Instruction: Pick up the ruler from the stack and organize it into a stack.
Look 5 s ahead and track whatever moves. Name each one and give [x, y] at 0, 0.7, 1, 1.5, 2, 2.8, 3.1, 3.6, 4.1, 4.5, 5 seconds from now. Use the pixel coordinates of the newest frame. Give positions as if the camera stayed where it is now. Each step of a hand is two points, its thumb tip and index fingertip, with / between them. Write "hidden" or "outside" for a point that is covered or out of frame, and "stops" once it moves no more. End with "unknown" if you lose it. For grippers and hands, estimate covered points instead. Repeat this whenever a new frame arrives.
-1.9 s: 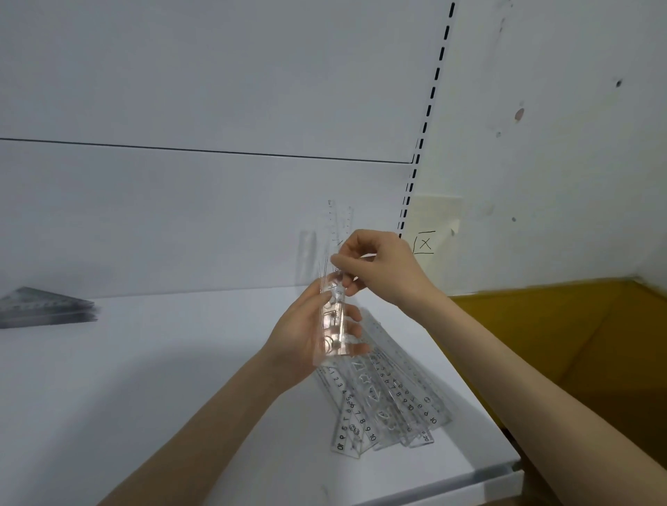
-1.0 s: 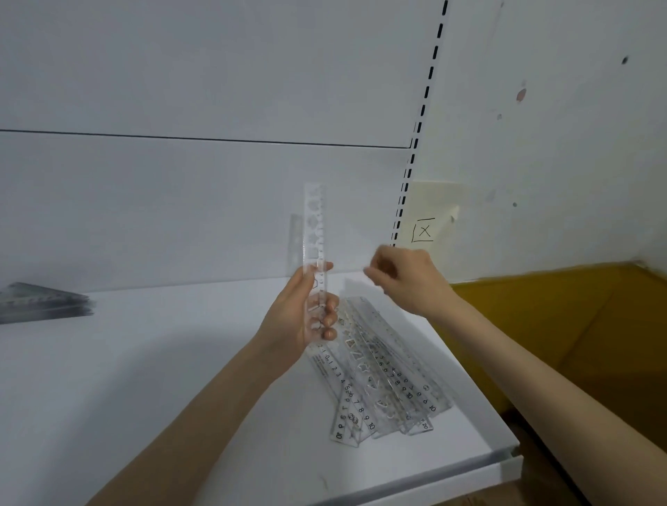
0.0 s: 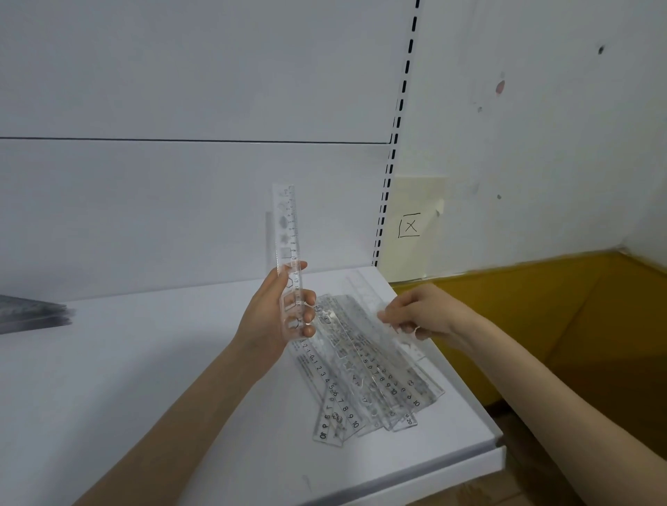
bunch of clear rulers: [288, 262] [289, 262] [292, 265] [299, 266] [290, 264] [297, 266] [291, 265] [286, 267] [297, 268] [292, 271] [309, 269]
clear stencil ruler: [397, 333] [351, 252] [356, 262] [339, 260] [291, 263] hidden hidden hidden hidden hidden hidden
clear stencil ruler: hidden hidden hidden hidden hidden hidden hidden [366, 324] [345, 269] [371, 232] [311, 260]
left hand: [292, 266]/[311, 265] [293, 266]/[313, 263] [298, 268]/[318, 266] [302, 266]/[324, 267] [293, 263]/[313, 290] [303, 263]/[323, 282] [293, 269]/[312, 278] [287, 269]/[306, 283] [299, 269]/[320, 285] [295, 270]/[316, 284] [304, 269]/[334, 287]
right hand: [375, 319]/[385, 326] [351, 264]/[354, 273] [336, 282]/[326, 290] [328, 284]/[319, 282] [290, 293]/[300, 288] [293, 275]/[316, 276] [327, 342]/[357, 322] [366, 317]/[368, 321] [352, 263]/[351, 265] [359, 250]/[352, 241] [316, 260]/[313, 247]

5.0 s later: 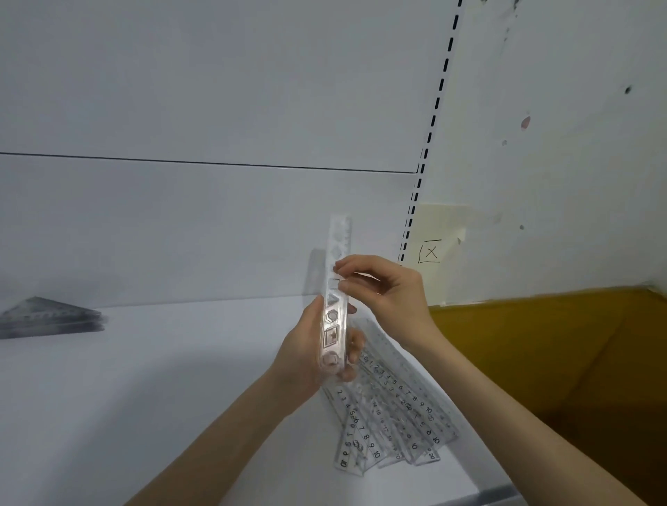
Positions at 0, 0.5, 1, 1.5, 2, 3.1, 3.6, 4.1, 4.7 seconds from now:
bunch of clear rulers: [336, 295] [330, 298] [310, 291] [309, 292] [321, 294] [315, 296] [313, 297] [315, 298] [326, 302]
clear numbered ruler: hidden hidden [400, 381] [393, 345] [330, 290] hidden hidden hidden hidden
clear numbered ruler: hidden hidden hidden hidden hidden hidden [406, 360] [405, 316] [384, 320]
left hand: [331, 295]/[359, 315] [325, 297]/[343, 312] [306, 292]/[324, 306] [306, 292]/[326, 306] [319, 294]/[351, 313] [318, 296]/[329, 308] [316, 296]/[328, 310] [318, 297]/[330, 311] [327, 300]/[345, 318]
right hand: [343, 287]/[341, 274] [348, 283]/[352, 277] [375, 380]/[387, 368] [392, 343]/[395, 351] [334, 312]/[333, 313] [364, 357]/[390, 345] [399, 353]/[401, 357] [391, 310]/[379, 309] [381, 309]/[380, 322]

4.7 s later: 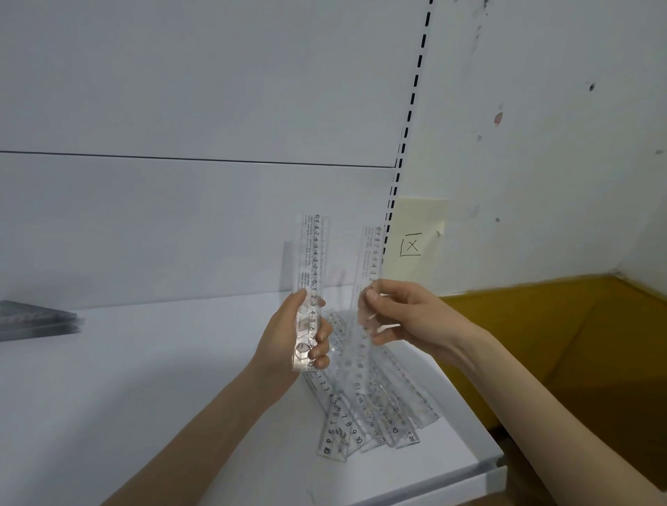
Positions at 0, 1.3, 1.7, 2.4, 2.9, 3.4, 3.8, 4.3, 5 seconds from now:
bunch of clear rulers: [310, 292] [296, 276] [304, 277] [295, 273] [300, 275] [308, 279] [302, 279] [298, 273] [309, 283]
clear stencil ruler: hidden [386, 366] [388, 363] [372, 276] [365, 272] [314, 279] hidden hidden hidden
clear stencil ruler: hidden hidden hidden hidden hidden hidden hidden [390, 364] [334, 270]
left hand: [311, 290]/[328, 307] [314, 291]/[321, 285] [319, 294]/[325, 290] [300, 282]/[320, 289] [298, 281]/[324, 294] [308, 282]/[345, 301] [302, 283]/[338, 303] [295, 280]/[320, 291] [308, 284]/[341, 303]
right hand: [363, 297]/[362, 309] [385, 359]/[377, 351] [377, 368]/[384, 359] [373, 297]/[353, 308] [365, 300]/[347, 297] [322, 302]/[322, 306] [306, 311]/[324, 312] [371, 364]/[381, 342] [341, 286]/[343, 289]

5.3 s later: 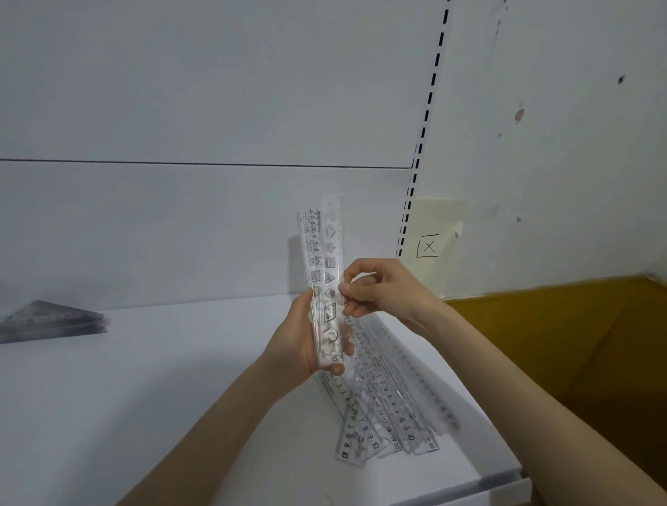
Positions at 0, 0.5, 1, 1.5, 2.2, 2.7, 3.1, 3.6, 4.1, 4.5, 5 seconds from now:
bunch of clear rulers: [319, 289] [327, 288] [319, 285] [323, 288] [326, 289] [329, 289] [330, 288] stops
clear stencil ruler: hidden hidden hidden hidden [410, 355] [385, 292] [374, 289] [393, 293] [374, 288] [357, 286] hidden
left hand: [321, 285]/[356, 310] [323, 286]/[358, 312] [316, 286]/[340, 300] [319, 287]/[344, 303] [321, 290]/[346, 304] [327, 289]/[351, 305] [328, 290]/[354, 305] [332, 292]/[357, 308] [331, 290]/[360, 310] [353, 300]/[364, 307] [358, 337]/[358, 299]
right hand: [339, 289]/[341, 292] [335, 299]/[342, 299] [354, 344]/[376, 338] [368, 363]/[392, 343] [403, 344]/[409, 347] [391, 297]/[386, 300] [379, 290]/[376, 295] [386, 292]/[404, 299] [379, 299]/[368, 278] [372, 284]/[335, 279] [378, 268]/[353, 243]

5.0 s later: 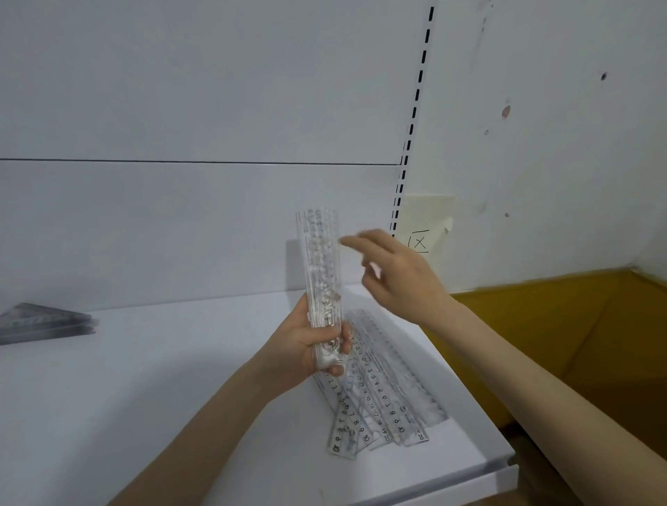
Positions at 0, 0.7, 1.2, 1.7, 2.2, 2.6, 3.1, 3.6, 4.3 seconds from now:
frosted translucent ruler: hidden [383, 363] [394, 335] [348, 296] [341, 288] [333, 290] [327, 296] hidden hidden
clear numbered ruler: hidden hidden hidden [396, 368] [396, 368] [396, 368] [396, 368] [396, 368] [402, 314]
left hand: [346, 334]/[346, 297] [338, 332]/[333, 296] [342, 334]/[337, 298] [334, 303]/[355, 291] [329, 306]/[341, 287] [317, 288]/[359, 304] [318, 285]/[352, 298] [334, 311]/[343, 299] [336, 302]/[341, 296]
right hand: [366, 266]/[341, 242] [368, 352]/[389, 343] [386, 303]/[385, 319] [357, 279]/[351, 286] [349, 265]/[350, 269] [341, 269]/[342, 269] [325, 272]/[333, 269] [371, 366]/[402, 355] [403, 317]/[402, 320]

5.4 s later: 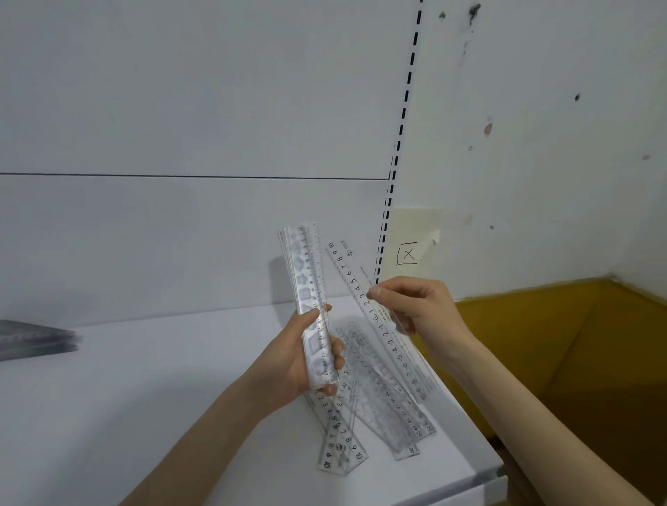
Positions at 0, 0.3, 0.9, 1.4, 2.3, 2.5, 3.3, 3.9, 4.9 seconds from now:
clear numbered ruler: [381, 319] [351, 337] [350, 363] [326, 307] hidden hidden hidden hidden hidden
clear ruler with printed shapes: hidden hidden hidden hidden hidden [393, 374] [352, 303] [315, 304] hidden
left hand: [326, 311]/[336, 310] [347, 352]/[343, 309] [353, 338]/[345, 318] [313, 298]/[350, 327] [305, 303]/[326, 311] [305, 304]/[326, 312] [302, 296]/[333, 313] [303, 295]/[345, 319] [303, 299]/[331, 316]
right hand: [371, 291]/[368, 297] [355, 311]/[366, 301] [370, 332]/[367, 336] [327, 308]/[327, 310] [351, 376]/[388, 368] [368, 378]/[385, 366] [359, 295]/[356, 297] [319, 301]/[321, 301] [387, 362]/[398, 368]

